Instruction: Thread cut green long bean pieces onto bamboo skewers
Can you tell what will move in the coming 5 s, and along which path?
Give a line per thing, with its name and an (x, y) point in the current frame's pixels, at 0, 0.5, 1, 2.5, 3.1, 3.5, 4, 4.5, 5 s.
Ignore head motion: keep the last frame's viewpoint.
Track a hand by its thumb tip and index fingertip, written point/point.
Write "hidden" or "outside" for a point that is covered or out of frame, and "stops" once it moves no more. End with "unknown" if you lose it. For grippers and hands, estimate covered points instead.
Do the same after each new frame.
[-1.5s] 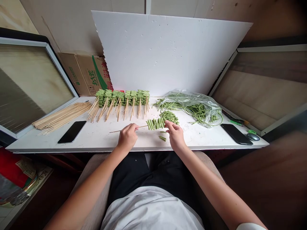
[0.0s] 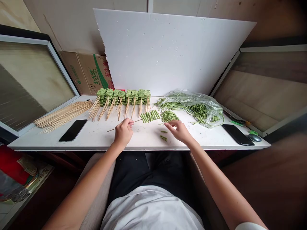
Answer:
bamboo skewer with green bean pieces: (141, 119) (144, 121) (147, 123) (147, 124) stops
cut green bean piece: (164, 132) (166, 124) (170, 120) (167, 122) (165, 123) (164, 123) (164, 123) (162, 125) (162, 126)
left hand: (128, 125)/(133, 124) (129, 126)/(135, 125) (131, 128)/(138, 126) stops
right hand: (165, 124)/(164, 127) (164, 125)/(165, 126) (172, 119)/(170, 120) (169, 121)/(168, 122) (167, 122)/(166, 124) (166, 123)/(165, 124) (165, 123)/(164, 125) (164, 124)/(163, 126) (164, 125)/(162, 127)

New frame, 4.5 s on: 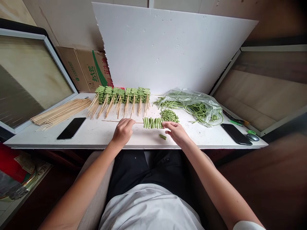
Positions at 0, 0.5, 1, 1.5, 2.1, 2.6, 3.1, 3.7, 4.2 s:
cut green bean piece: (163, 135) (163, 135) (163, 135) (163, 135) (163, 134) (164, 126) (163, 130) stops
left hand: (126, 126)/(136, 126) (127, 125)/(137, 125) (126, 125)/(136, 125) (128, 127)/(137, 126) (126, 126)/(132, 123) (127, 126)/(133, 123) (128, 125)/(134, 123) (132, 126)/(139, 125) (132, 127)/(140, 125)
right hand: (164, 123)/(162, 125) (164, 123)/(162, 126) (162, 125)/(162, 126) (163, 125)/(163, 123) (162, 137)/(163, 136) (163, 128)/(164, 128) (163, 129)/(164, 130) (162, 123)/(165, 128) (164, 122)/(162, 125)

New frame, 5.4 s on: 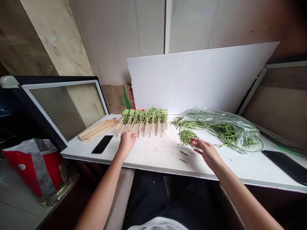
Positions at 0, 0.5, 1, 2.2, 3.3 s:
right hand: (194, 137)/(190, 139) (191, 139)/(187, 142) (190, 140)/(187, 143) (190, 141)/(186, 144) (200, 141)/(198, 139)

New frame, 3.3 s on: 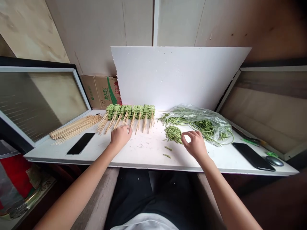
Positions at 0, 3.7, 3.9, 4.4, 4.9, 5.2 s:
thin bamboo skewer: hidden (79, 125) (103, 123) (145, 133) (150, 134) (153, 138)
cut green bean piece: (168, 148) (168, 148) (168, 148) (168, 148) (181, 132) (183, 132)
left hand: (130, 129)/(129, 131) (71, 134)/(79, 127) (97, 133)/(105, 128) (133, 142)/(136, 141) (132, 145)/(138, 140) (137, 147)/(142, 143)
right hand: (183, 136)/(181, 135) (190, 124)/(190, 127) (179, 134)/(178, 135) (167, 148)/(167, 147) (182, 133)/(180, 131) (185, 131)/(182, 132)

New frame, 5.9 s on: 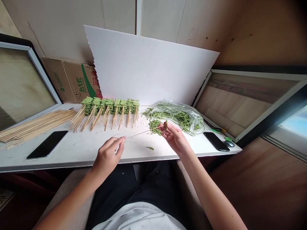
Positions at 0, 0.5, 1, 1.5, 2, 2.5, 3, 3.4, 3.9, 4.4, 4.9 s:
cut green bean piece: (166, 125) (165, 126) (163, 125) (165, 125) (163, 129) (164, 128) (160, 132) (162, 129) (158, 133) (160, 131) (159, 130)
left hand: (122, 143)/(127, 138) (122, 144)/(127, 139) (121, 143)/(127, 138) (119, 143)/(124, 140) (111, 147)/(122, 145) (119, 144)/(124, 144) (114, 149)/(124, 148) (123, 145)/(125, 146) (116, 150)/(125, 150) (117, 144)/(123, 144) (122, 144)/(126, 143)
right hand: (167, 124)/(163, 124) (166, 125)/(163, 124) (165, 125)/(162, 125) (165, 125)/(165, 126) (161, 129)/(162, 129) (163, 128)/(163, 128) (158, 133)/(158, 132) (160, 129)/(160, 129) (156, 133)/(156, 132) (159, 130)/(159, 130) (158, 130)/(158, 132)

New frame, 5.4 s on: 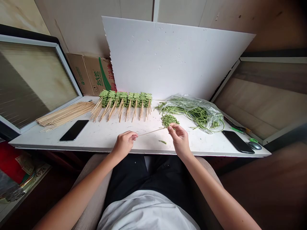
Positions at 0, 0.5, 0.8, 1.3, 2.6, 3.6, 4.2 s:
thin bamboo skewer: (148, 133) (151, 121) (151, 123) (151, 128) (150, 124) stops
cut green bean piece: (169, 127) (170, 118) (167, 121) (165, 124) (161, 118) hidden hidden
cut green bean piece: (163, 142) (163, 142) (163, 142) (163, 142) (163, 141) (183, 116) (181, 118)
left hand: (130, 138)/(138, 138) (141, 124)/(142, 125) (137, 124)/(140, 128) (137, 133)/(139, 138) (141, 130)/(142, 135) stops
right hand: (169, 126)/(169, 128) (170, 117)/(169, 120) (166, 120)/(166, 121) (164, 124)/(164, 125) (162, 142)/(164, 140) (184, 116)/(182, 117) (183, 116)/(180, 117)

